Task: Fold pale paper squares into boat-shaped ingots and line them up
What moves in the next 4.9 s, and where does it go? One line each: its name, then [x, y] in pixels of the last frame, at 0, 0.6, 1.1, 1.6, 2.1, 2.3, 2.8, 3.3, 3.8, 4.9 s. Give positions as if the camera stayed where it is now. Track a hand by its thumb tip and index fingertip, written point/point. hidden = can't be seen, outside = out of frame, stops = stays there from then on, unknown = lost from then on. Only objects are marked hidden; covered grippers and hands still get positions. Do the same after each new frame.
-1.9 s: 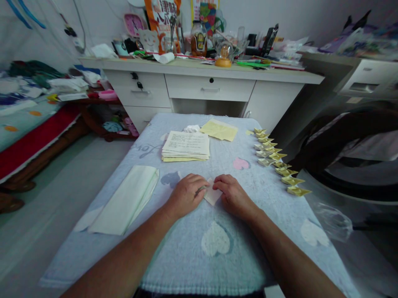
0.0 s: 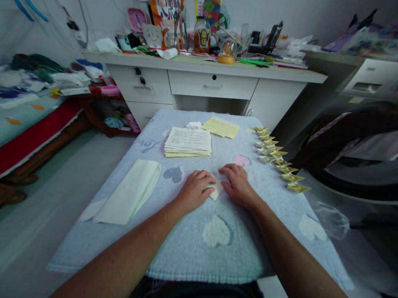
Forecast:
left hand: [213, 189]/[216, 186] [214, 198]/[215, 189] [214, 189]/[213, 189] [206, 188]/[207, 188] [204, 186]/[203, 187] [205, 186]/[205, 184] [211, 187]/[211, 189] [210, 185]/[209, 188] [209, 184]/[208, 187] [204, 182]/[203, 185]
right hand: [223, 184]/[219, 173] [219, 194]/[216, 187] [218, 188]/[217, 188] [219, 187]/[219, 188] [220, 184]/[221, 186] [221, 184]/[221, 186] [216, 189]/[214, 186] [215, 186]/[214, 185] [219, 185]/[220, 186] [220, 182]/[222, 185]

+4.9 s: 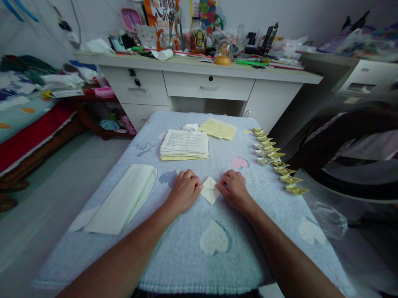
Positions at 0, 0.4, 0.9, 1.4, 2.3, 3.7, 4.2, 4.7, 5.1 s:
left hand: [201, 185]/[200, 189] [201, 186]/[199, 190] [201, 186]/[197, 190] [195, 179]/[198, 177] [207, 189]/[212, 186] [211, 187]/[211, 183] [206, 188]/[202, 183] [199, 187]/[197, 189] [195, 188]/[194, 185]
right hand: [217, 185]/[220, 188] [217, 184]/[220, 188] [217, 183]/[221, 188] [217, 184]/[221, 187] [223, 180]/[225, 180] [224, 186]/[223, 185] [214, 187]/[211, 190] [211, 186]/[212, 188] [207, 187]/[212, 188]

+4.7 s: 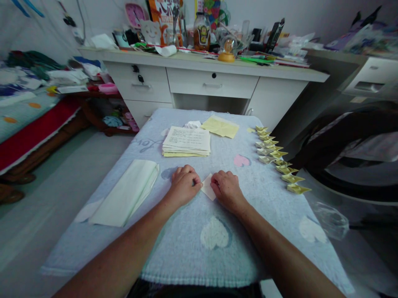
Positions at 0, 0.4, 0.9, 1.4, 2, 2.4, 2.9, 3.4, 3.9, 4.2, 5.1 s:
pale folded paper square: [208, 188] [207, 187] [209, 187] [211, 187] [212, 187] [212, 187] [212, 171] [213, 181] stops
left hand: [200, 184]/[198, 186] [196, 184]/[195, 182] [201, 185]/[198, 177] [207, 185]/[201, 175] [199, 185]/[202, 176] [205, 183]/[206, 167] [205, 172]/[201, 172] [210, 184]/[211, 177] [203, 188]/[206, 188] stops
right hand: [213, 183]/[213, 185] [208, 184]/[213, 185] [213, 182]/[213, 184] [213, 183]/[218, 176] [226, 184]/[224, 177] [215, 184]/[218, 180] [214, 181]/[216, 172] [219, 181]/[215, 181] [222, 189]/[216, 187] [221, 186]/[218, 185] [215, 187]/[212, 183]

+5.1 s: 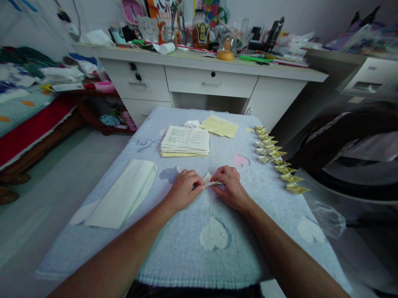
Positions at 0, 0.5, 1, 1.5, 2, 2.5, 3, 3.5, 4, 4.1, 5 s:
left hand: [204, 187]/[203, 189] [200, 187]/[200, 189] [203, 183]/[200, 186] [202, 181]/[200, 186] [202, 181]/[200, 184] [202, 182]/[204, 179] [204, 183]/[211, 179] [204, 183]/[210, 179] [203, 183]/[210, 179] [203, 183]/[210, 179] [199, 184]/[204, 171]
right hand: [214, 187]/[211, 183] [211, 184]/[211, 184] [213, 179]/[216, 180] [216, 178]/[219, 181] [215, 178]/[220, 182] [215, 178]/[220, 181] [217, 177]/[220, 179] [214, 180]/[221, 175] [228, 175]/[228, 174] [227, 175]/[225, 175] [212, 185]/[211, 182]

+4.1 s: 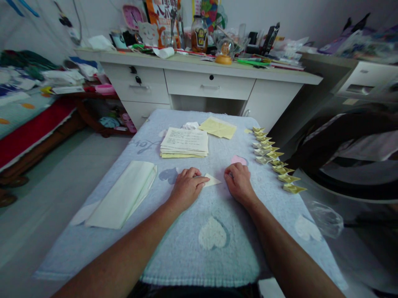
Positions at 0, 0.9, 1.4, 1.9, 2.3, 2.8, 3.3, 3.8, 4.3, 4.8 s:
left hand: [202, 184]/[209, 180] [198, 185]/[203, 172] [201, 184]/[205, 169] [203, 186]/[204, 179] [204, 186]/[202, 185] [204, 183]/[201, 186] [203, 184]/[201, 183] [203, 184]/[210, 179] stops
right hand: [225, 176]/[223, 175] [211, 185]/[210, 183] [218, 186]/[212, 180] [218, 183]/[217, 178] [217, 184]/[216, 181] [216, 180]/[216, 182] [216, 180]/[218, 182] [210, 182]/[216, 181] [215, 182]/[219, 177] [225, 179]/[225, 174]

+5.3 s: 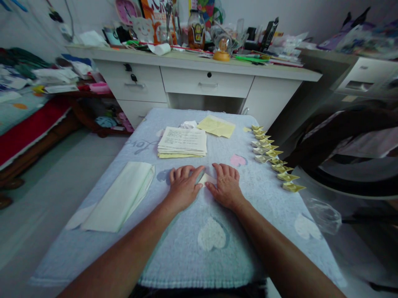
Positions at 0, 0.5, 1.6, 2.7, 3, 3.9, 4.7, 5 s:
left hand: [199, 184]/[203, 168] [192, 186]/[200, 170] [201, 186]/[207, 178] [207, 186]/[208, 172] [205, 184]/[207, 173] [206, 184]/[203, 174] [209, 187]/[205, 190] [209, 188]/[206, 191]
right hand: [207, 182]/[213, 165] [217, 181]/[218, 162] [213, 184]/[211, 179] [213, 185]/[210, 175] [215, 186]/[210, 179] [210, 180]/[209, 179] [208, 181]/[209, 185] [210, 180]/[211, 185]

